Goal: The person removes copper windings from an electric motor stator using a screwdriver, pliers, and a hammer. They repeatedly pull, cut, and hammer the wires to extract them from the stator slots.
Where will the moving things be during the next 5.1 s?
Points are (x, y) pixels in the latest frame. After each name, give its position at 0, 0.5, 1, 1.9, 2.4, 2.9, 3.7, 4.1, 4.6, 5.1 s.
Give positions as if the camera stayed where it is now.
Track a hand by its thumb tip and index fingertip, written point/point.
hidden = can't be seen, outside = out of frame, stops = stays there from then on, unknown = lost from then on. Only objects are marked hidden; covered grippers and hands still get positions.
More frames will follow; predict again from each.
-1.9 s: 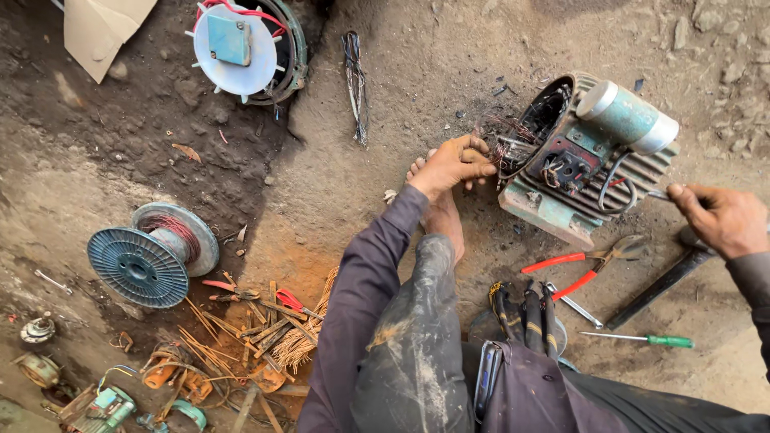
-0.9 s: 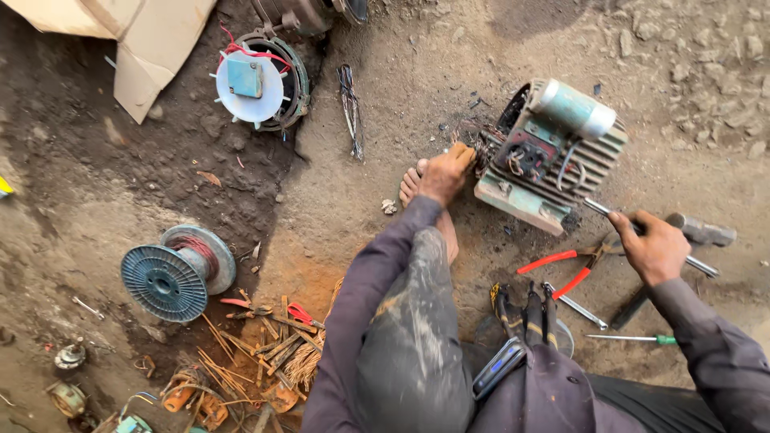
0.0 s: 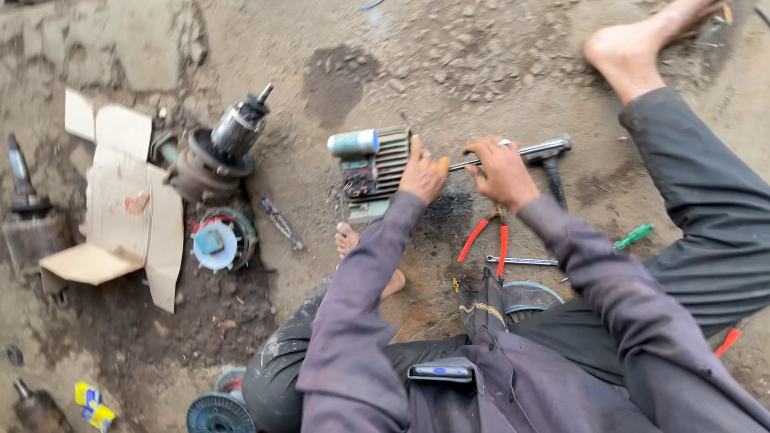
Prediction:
long steel rod with forked end: (499, 155) (497, 161) (501, 160) (497, 169) (493, 173) (491, 177) (491, 159) (490, 128) (495, 137) (485, 143)
hammer with dark metal handle: (553, 178) (545, 188) (637, 202) (638, 211) (764, 227) (713, 230) (724, 301) (688, 172) outside (660, 208)
left hand: (443, 164)/(441, 162) (443, 177)/(436, 169) (444, 178)/(438, 171) (442, 181)/(436, 175) (440, 182)/(433, 176) (438, 187)/(429, 180) (438, 169)/(435, 167) (447, 162)/(437, 156) (451, 171)/(438, 161) (449, 170)/(435, 162)
right hand: (467, 169)/(467, 151) (520, 201)/(532, 202) (614, 221)/(616, 214) (603, 232)/(609, 226) (705, 239)/(719, 235) (680, 255)/(685, 245) (744, 232)/(732, 244) (670, 193)/(668, 184) (768, 150)/(765, 147) (635, 243)/(645, 241)

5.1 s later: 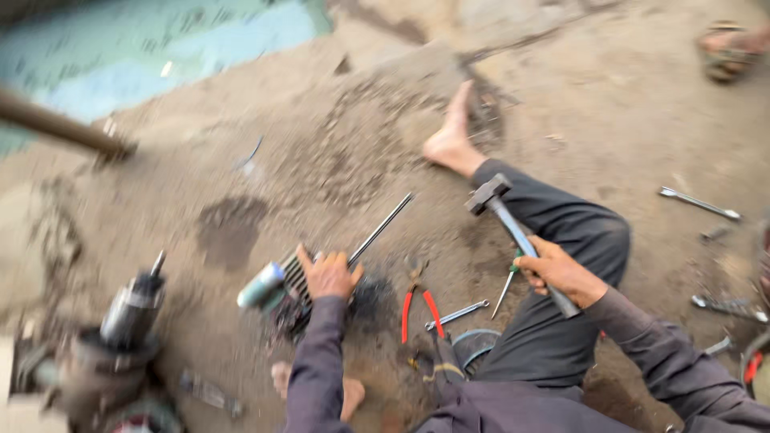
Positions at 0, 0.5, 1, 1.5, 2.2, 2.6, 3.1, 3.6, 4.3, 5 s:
long steel rod with forked end: (377, 232) (374, 233) (378, 233) (378, 231) (376, 231) (382, 238) (383, 248) (383, 244) (380, 247) (374, 250)
hammer with dark metal handle: (514, 231) (506, 209) (579, 176) (441, 254) (450, 233) (552, 200) (457, 262) (590, 214) (622, 230) (478, 200)
right hand: (514, 262)/(519, 258) (488, 231)/(495, 228) (567, 208)/(565, 213) (452, 280)/(453, 274) (465, 260)/(464, 253) (552, 234)/(551, 235) (462, 296)/(468, 288) (590, 186)/(589, 196) (608, 195)/(603, 199) (538, 252)/(531, 242)

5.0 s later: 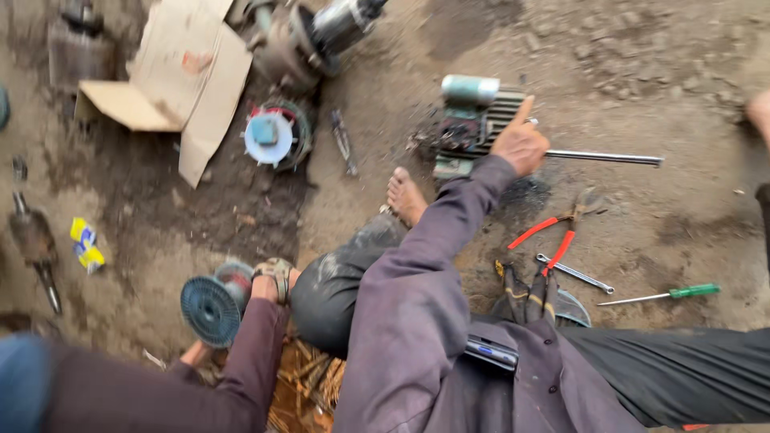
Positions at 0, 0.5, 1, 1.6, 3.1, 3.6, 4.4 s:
electric motor stator with finned housing: (479, 126) (478, 127) (467, 130) (463, 132) (481, 127) stops
long steel rod with forked end: (590, 156) (583, 156) (573, 160) (558, 162) (426, 139) (429, 134) (448, 130)
hammer with dark metal handle: (764, 210) (675, 248) outside outside (657, 215) (642, 213) (486, 166)
left hand: (543, 144)/(532, 150) (542, 146)/(532, 152) (539, 162)/(526, 157) (536, 164)/(524, 158) (556, 163)/(540, 142) (408, 94)/(409, 89) (392, 144)/(384, 143)
right hand: (758, 316)/(762, 302) (645, 294)/(650, 278) outside outside (639, 244)/(651, 238) (629, 241)/(664, 233) (558, 153)/(576, 157)

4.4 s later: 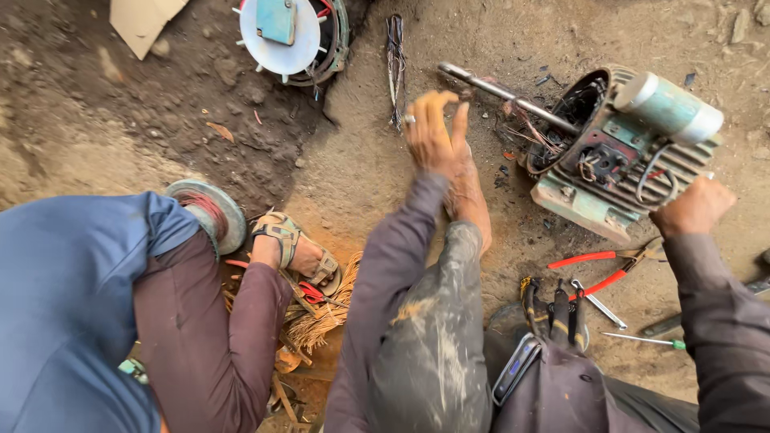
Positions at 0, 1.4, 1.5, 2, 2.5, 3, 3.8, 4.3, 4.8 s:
long steel rod with forked end: (559, 123) (677, 230) (680, 230) (690, 203) (702, 222) (723, 233) (713, 201) (706, 201) (706, 209)
left hand: (465, 104)/(452, 97) (519, 138)/(539, 159) (519, 135)/(534, 154) (506, 150)/(516, 149) (526, 132)/(540, 125) (521, 181)/(501, 193) (512, 154)/(494, 132) (524, 165)/(523, 155) (532, 135)/(529, 133)
right hand: (650, 176)/(668, 190) (684, 245)/(696, 252) (687, 243)/(701, 251) (661, 221)/(682, 216) (648, 190)/(649, 183) (670, 200)/(681, 206) (678, 199)/(708, 211) (681, 193)/(684, 192) (693, 196)/(707, 210)

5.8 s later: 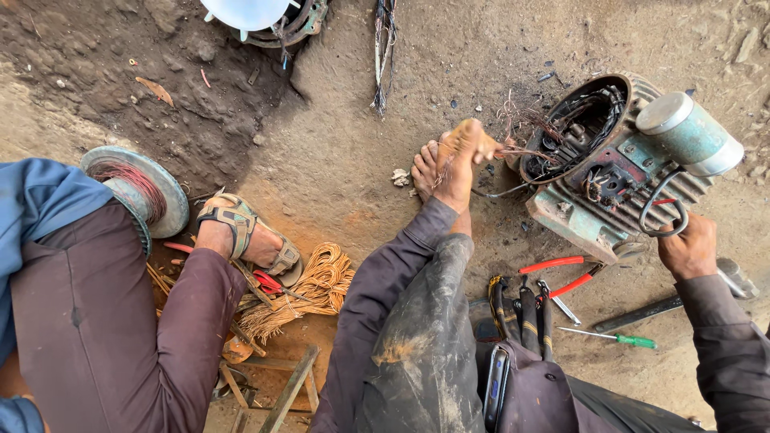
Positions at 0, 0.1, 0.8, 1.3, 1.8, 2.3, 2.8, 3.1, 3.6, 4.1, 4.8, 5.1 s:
electric motor stator with finned housing: (623, 162) (623, 162) (623, 162) (623, 162) (622, 179) (577, 159) (567, 148) (593, 153) (598, 151) (577, 145) (590, 147) (597, 149)
long steel rod with forked end: (686, 237) (688, 239) (667, 258) (682, 251) outside (745, 264) (752, 258) outside stops
left hand: (478, 128)/(487, 148) (476, 125)/(486, 148) (483, 143)/(483, 130) (456, 207)/(449, 153) (636, 187)/(679, 121) (583, 171)/(618, 88) (570, 156)/(588, 57) (589, 165)/(612, 69) (591, 168)/(618, 74) (582, 158)/(591, 51) (589, 160)/(598, 57) (592, 164)/(608, 61)
right hand: (663, 214)/(669, 236) (667, 213)/(669, 235) (634, 222)/(633, 229) (626, 272)/(608, 279) (634, 265)/(617, 265) (627, 267)/(614, 270) (638, 277)/(648, 270) (578, 252)/(591, 224) (552, 213)/(557, 202) (537, 220)/(551, 197) (539, 215)/(549, 204) (545, 207)/(550, 198)

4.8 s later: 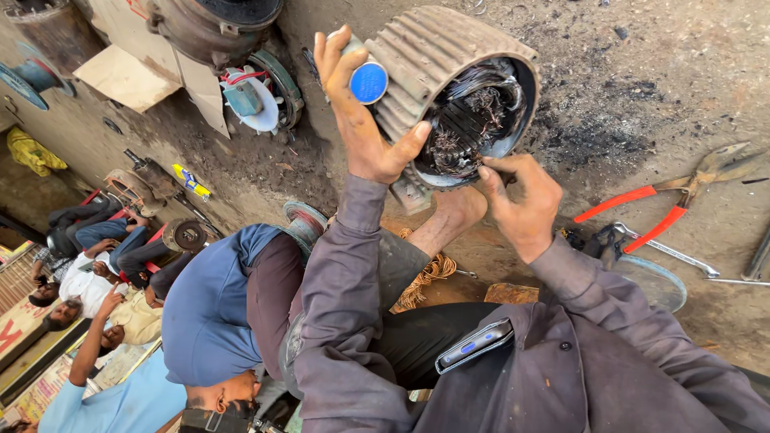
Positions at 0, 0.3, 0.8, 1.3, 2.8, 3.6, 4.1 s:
electric motor stator with finned housing: (451, 99) (455, 98) (456, 98) (463, 100) (462, 99) (461, 107) (487, 119)
left hand: (429, 124)/(358, 51) (433, 125)/(363, 50) (439, 127)/(366, 51) (452, 129)/(382, 53) (447, 126)/(376, 46) (462, 104)/(390, 34) (517, 107)/(454, 45)
right hand: (478, 170)/(489, 154) (483, 159)/(488, 147) (478, 161)/(491, 143) (486, 161)/(498, 139) (524, 162)/(531, 146) (760, 200)/outside (510, 63)/(521, 18)

